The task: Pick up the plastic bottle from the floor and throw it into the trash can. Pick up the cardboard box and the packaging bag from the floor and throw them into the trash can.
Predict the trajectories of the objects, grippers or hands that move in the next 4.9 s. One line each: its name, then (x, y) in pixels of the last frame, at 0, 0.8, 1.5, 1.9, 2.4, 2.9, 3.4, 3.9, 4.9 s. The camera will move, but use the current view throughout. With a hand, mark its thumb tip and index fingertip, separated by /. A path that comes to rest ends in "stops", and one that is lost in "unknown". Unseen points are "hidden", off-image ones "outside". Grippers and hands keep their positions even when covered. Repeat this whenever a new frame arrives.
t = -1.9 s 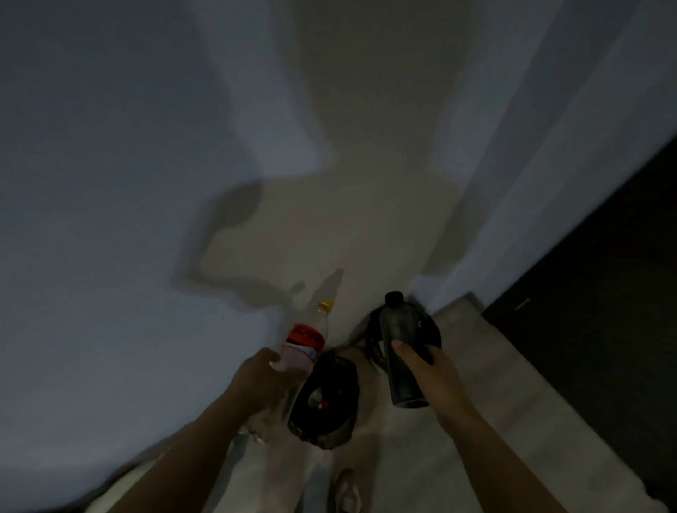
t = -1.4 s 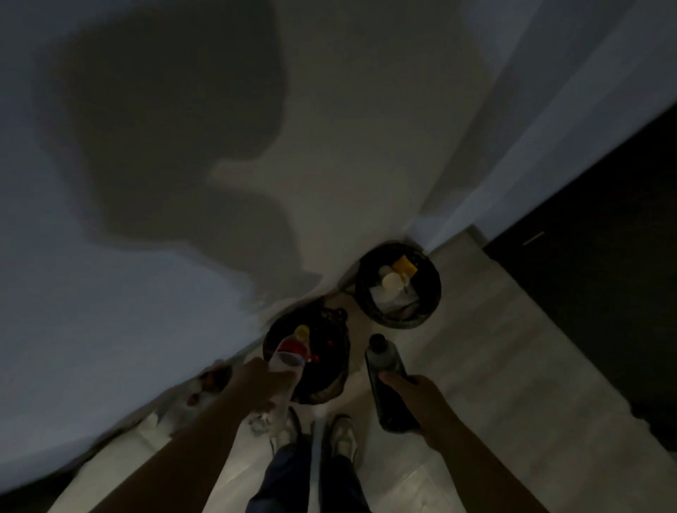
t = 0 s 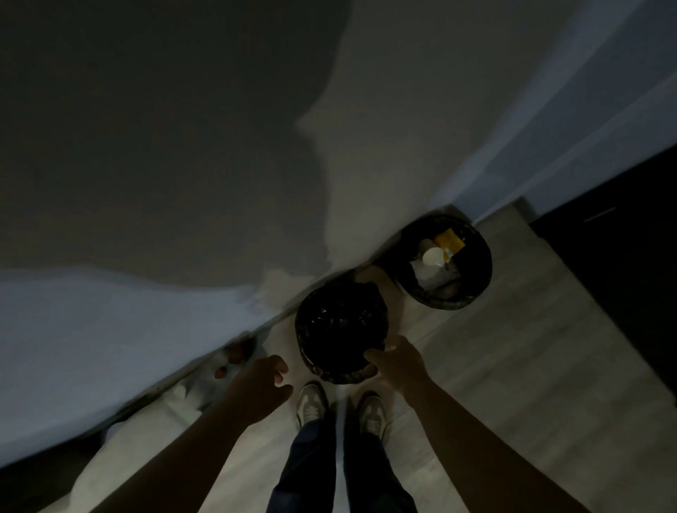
left hand: (291, 385)/(287, 367) (272, 487)/(259, 441) unknown
right hand: (365, 349)/(383, 337) (401, 417)/(386, 376) unknown

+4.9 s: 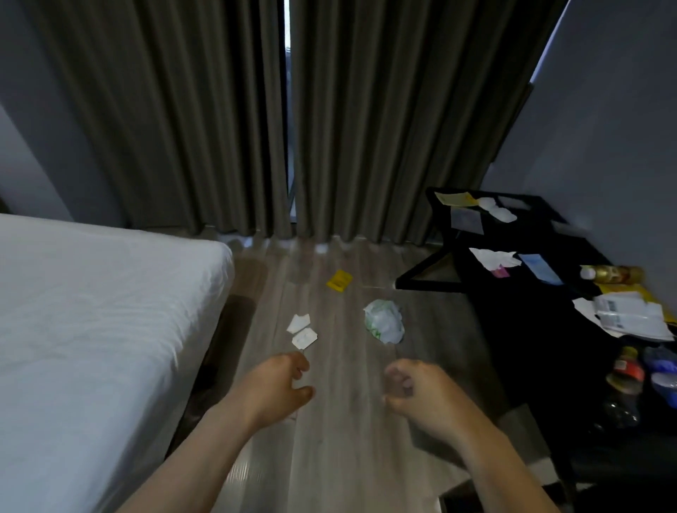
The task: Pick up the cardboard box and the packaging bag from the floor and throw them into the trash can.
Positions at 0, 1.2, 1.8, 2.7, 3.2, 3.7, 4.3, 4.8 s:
white cardboard cup holder with tissue: (303, 333) (303, 333) (303, 333) (306, 332) (305, 337) (303, 334) (312, 321) (313, 321)
left hand: (315, 385)/(311, 362) (340, 236)/(336, 232) (324, 254)/(316, 252) (317, 335)/(304, 319) (313, 341)/(306, 321) (309, 336)/(302, 321) (319, 313)/(313, 309) (320, 312)/(314, 307)
right hand: (385, 397)/(382, 371) (376, 237)/(375, 234) (353, 242)/(353, 241) (327, 315)/(324, 309) (333, 316)/(330, 309) (336, 311)/(333, 305) (340, 297)/(341, 290) (335, 298)/(337, 289)

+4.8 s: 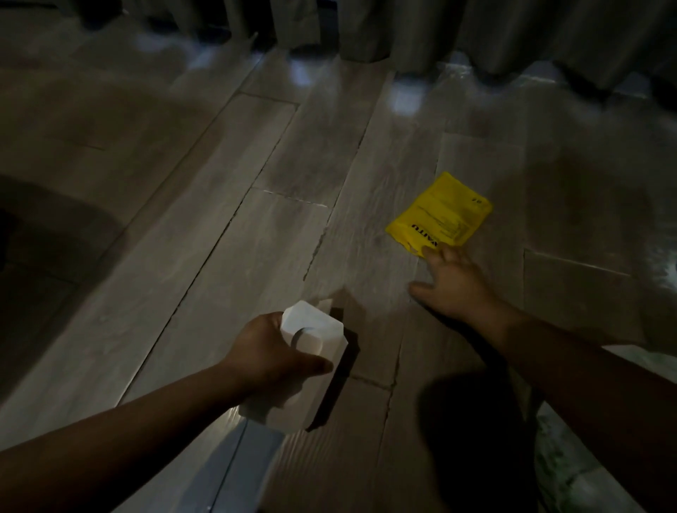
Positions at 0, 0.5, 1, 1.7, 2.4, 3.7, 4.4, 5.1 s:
white cardboard cup holder with tissue: (299, 366) (303, 389) (292, 403) (329, 410) (373, 423) (363, 420) (387, 93) hidden
yellow packaging bag: (440, 216) (440, 351) (442, 365) (478, 336) (608, 413) (541, 385) (650, 118) hidden
white plastic bag with green print: (598, 444) (598, 444) (598, 444) (598, 444) outside (565, 499) (610, 270) hidden
left hand: (322, 359)/(309, 320) (329, 384)/(314, 342) (321, 402)/(306, 347) (364, 415)/(349, 360) (411, 429)/(395, 371) (393, 419)/(387, 370) (451, 23)/(402, 24) unknown
right hand: (409, 285)/(425, 244) (413, 405)/(426, 353) (413, 422)/(447, 325) (519, 383)/(516, 375) (627, 508)/(639, 483) (547, 417)/(548, 390) (674, 78)/outside unknown

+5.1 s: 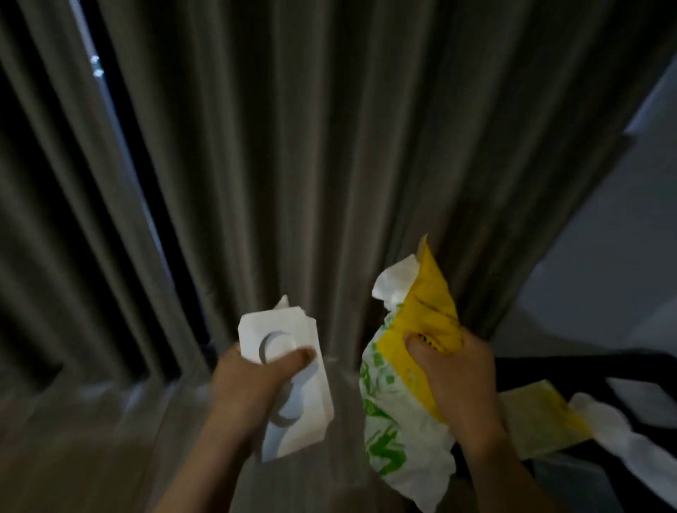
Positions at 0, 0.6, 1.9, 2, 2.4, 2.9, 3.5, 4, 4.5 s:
white cardboard cup holder with tissue: (287, 380) outside hidden hidden hidden hidden hidden hidden hidden
left hand: (307, 350)/(287, 339) outside unknown

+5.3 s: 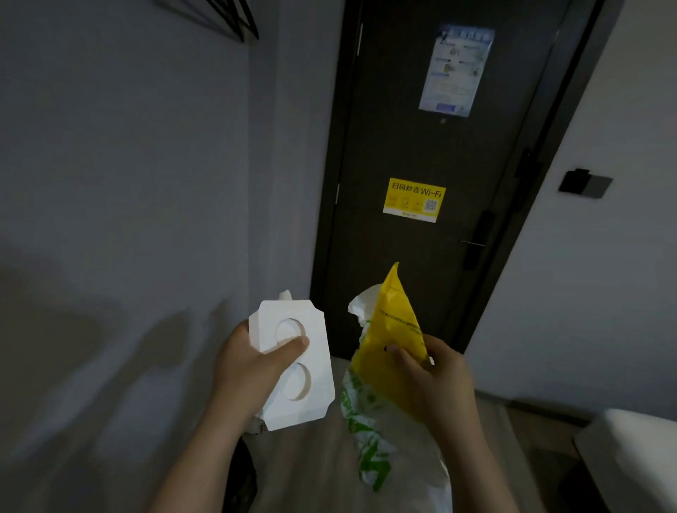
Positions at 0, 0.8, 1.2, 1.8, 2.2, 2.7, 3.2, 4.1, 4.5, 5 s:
white cardboard cup holder with tissue: (292, 363) (294, 315) (270, 318) (258, 346) (261, 368) (261, 365) (246, 367) hidden hidden hidden
yellow packaging bag: (391, 338) (348, 293) (316, 302) (298, 328) (297, 350) (292, 365) (261, 370) (251, 374) stops
white plastic bag with green print: (394, 434) (364, 320) (333, 317) (314, 333) (313, 353) (309, 366) (278, 372) (272, 366) stops
left hand: (301, 339)/(289, 327) (303, 297)/(287, 297) (276, 303)/(265, 306) (264, 334)/(250, 339) (266, 358)/(254, 363) (260, 371)/(255, 374) (248, 383)/(245, 382) (257, 349)/(251, 352) (263, 327)/(255, 326) (214, 329)/(192, 326)
right hand: (390, 344)/(397, 350) (354, 288)/(354, 287) (321, 294)/(322, 289) (300, 316)/(302, 315) (299, 338)/(300, 336) (294, 353)/(294, 351) (264, 359)/(266, 354) (280, 337)/(275, 335) (278, 311)/(268, 309) (222, 301)/(203, 300)

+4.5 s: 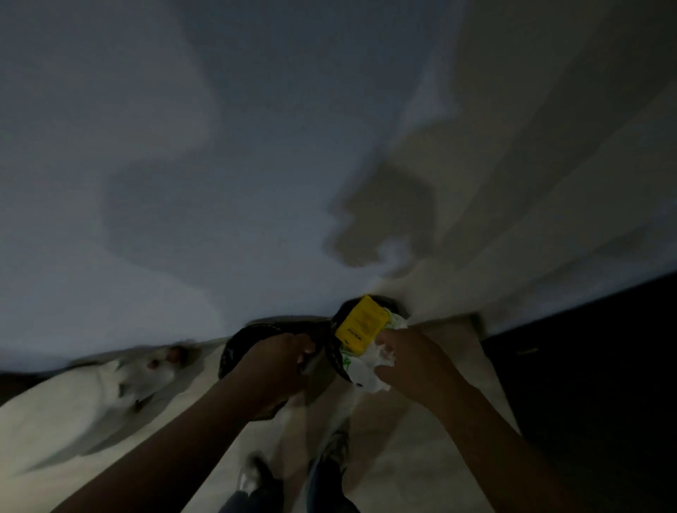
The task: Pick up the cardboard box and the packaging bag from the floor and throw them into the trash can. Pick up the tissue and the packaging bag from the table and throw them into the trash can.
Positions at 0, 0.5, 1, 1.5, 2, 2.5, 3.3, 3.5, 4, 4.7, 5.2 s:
left hand: (308, 370)/(315, 343) outside unknown
right hand: (372, 362)/(373, 334) (24, 372)/(13, 320) unknown

